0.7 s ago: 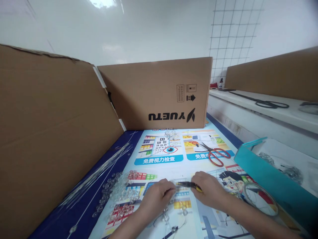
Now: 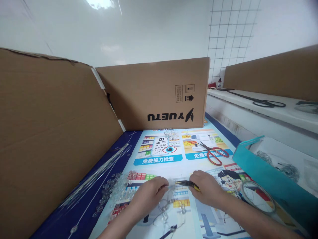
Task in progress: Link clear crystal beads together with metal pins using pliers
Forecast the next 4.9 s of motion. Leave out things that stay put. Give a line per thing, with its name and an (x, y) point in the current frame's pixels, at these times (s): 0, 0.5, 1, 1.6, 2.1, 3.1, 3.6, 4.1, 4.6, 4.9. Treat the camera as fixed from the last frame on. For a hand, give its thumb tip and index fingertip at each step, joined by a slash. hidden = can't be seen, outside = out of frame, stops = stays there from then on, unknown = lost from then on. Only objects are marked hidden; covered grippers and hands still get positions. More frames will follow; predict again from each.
yellow-handled pliers: (190, 184) (190, 183) (190, 183) (190, 184) (190, 183) (186, 191) (188, 189) (191, 186) (190, 189) (191, 190)
left hand: (166, 187)/(169, 188) (141, 184)/(140, 190) (145, 194)/(145, 199) (146, 193)/(147, 198) (145, 199)/(146, 202) (161, 190)/(163, 193) (164, 193)/(166, 196) (162, 192)/(164, 193) (163, 192)/(163, 195) (163, 192)/(164, 195)
right hand: (193, 186)/(193, 186) (192, 186)/(193, 186) (192, 186)/(193, 186) (192, 186)/(193, 187) (192, 186)/(193, 186) (188, 196)/(188, 195) (189, 193)/(190, 193) (193, 190)/(195, 190) (192, 193)/(195, 192) (193, 194)/(195, 193)

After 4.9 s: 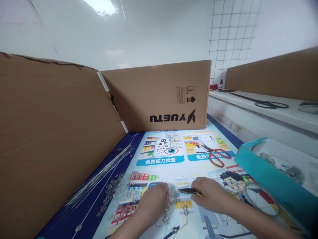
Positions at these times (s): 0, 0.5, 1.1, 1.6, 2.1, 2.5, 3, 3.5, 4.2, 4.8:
yellow-handled pliers: (193, 191) (191, 189) (186, 187) (188, 186) (188, 185) (187, 189) (191, 188) (191, 197) stops
linked crystal bead chain: (173, 214) (174, 213) (173, 213) (174, 212) (174, 212) (174, 211) (174, 215) (176, 221) stops
left hand: (165, 193)/(166, 196) (166, 193)/(166, 197) (164, 193)/(166, 197) (169, 190)/(170, 194) (174, 188)/(172, 194) (175, 191)/(174, 198) (171, 201)/(174, 196) (172, 205)/(175, 205) (172, 202)/(175, 200) (176, 194)/(180, 198)
right hand: (195, 195)/(197, 195) (195, 192)/(200, 198) (188, 190)/(195, 194) (190, 189)/(195, 194) (188, 188)/(194, 194) (188, 193)/(193, 197) (193, 192)/(196, 195) (195, 199)/(196, 199) (194, 199)/(195, 199) (192, 200)/(193, 199)

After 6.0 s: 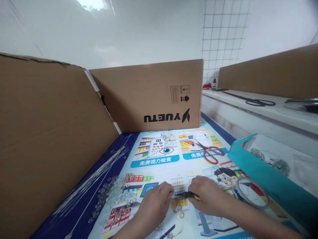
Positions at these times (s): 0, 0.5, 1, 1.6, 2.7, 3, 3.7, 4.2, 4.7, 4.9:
yellow-handled pliers: (190, 195) (188, 200) stops
right hand: (192, 198)/(193, 196) (192, 204)/(193, 203) stops

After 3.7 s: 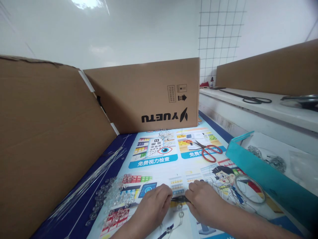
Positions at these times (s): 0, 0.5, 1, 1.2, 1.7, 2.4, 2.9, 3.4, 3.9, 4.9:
yellow-handled pliers: (184, 199) (184, 199) (185, 199) (185, 200) (183, 200) (183, 201) (183, 200) (183, 200) (192, 203) (192, 210)
linked crystal bead chain: (171, 220) (171, 220) (171, 220) (171, 221) (171, 221) (171, 221) (171, 221) (171, 221) (171, 222) (167, 226)
right hand: (190, 202)/(190, 202) (190, 202)/(190, 202) (190, 202)/(190, 201) (189, 202)/(190, 201) (190, 205)/(190, 203) (191, 206)/(191, 205) (191, 205)/(190, 205) (191, 205)/(190, 205) (197, 205)/(199, 204) (197, 211)/(202, 210)

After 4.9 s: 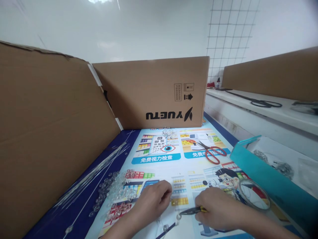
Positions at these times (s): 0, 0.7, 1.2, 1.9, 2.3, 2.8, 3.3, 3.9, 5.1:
yellow-handled pliers: (195, 210) (191, 210) (193, 210) (193, 215) (193, 213) (193, 204) (190, 203) stops
linked crystal bead chain: (169, 224) (173, 228) (171, 230) (170, 232) (172, 232) (171, 225) (172, 224) (172, 223) (171, 221)
left hand: (166, 194)/(170, 196) (168, 200)/(174, 203) (167, 200)/(171, 204) (169, 202)/(172, 207) (169, 205)/(173, 209) (167, 196)/(170, 200) (168, 196)/(170, 200) (169, 196)/(171, 199) (174, 192)/(173, 199)
right hand: (200, 212)/(205, 212) (194, 212)/(198, 211) (197, 214)/(201, 212) (198, 220)/(202, 218) (198, 218)/(202, 215) (196, 208)/(198, 205) (194, 207)/(195, 205) (193, 206)/(194, 204) (192, 206)/(193, 204)

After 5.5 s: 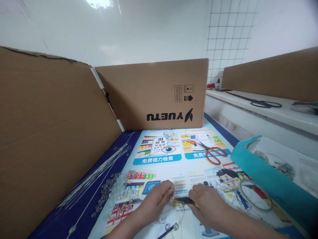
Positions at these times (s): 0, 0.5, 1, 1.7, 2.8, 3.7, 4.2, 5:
yellow-handled pliers: (189, 200) (189, 200) (189, 200) (188, 200) (192, 190) stops
left hand: (173, 188)/(173, 198) (172, 188)/(172, 197) (172, 189)/(172, 198) (172, 189)/(172, 199) (171, 190)/(173, 195) (173, 192)/(173, 199) (172, 192)/(174, 194) (140, 180)/(139, 185)
right hand: (192, 205)/(193, 203) (192, 205)/(193, 203) (192, 205)/(192, 202) (192, 205)/(192, 203) (194, 193)/(195, 193) stops

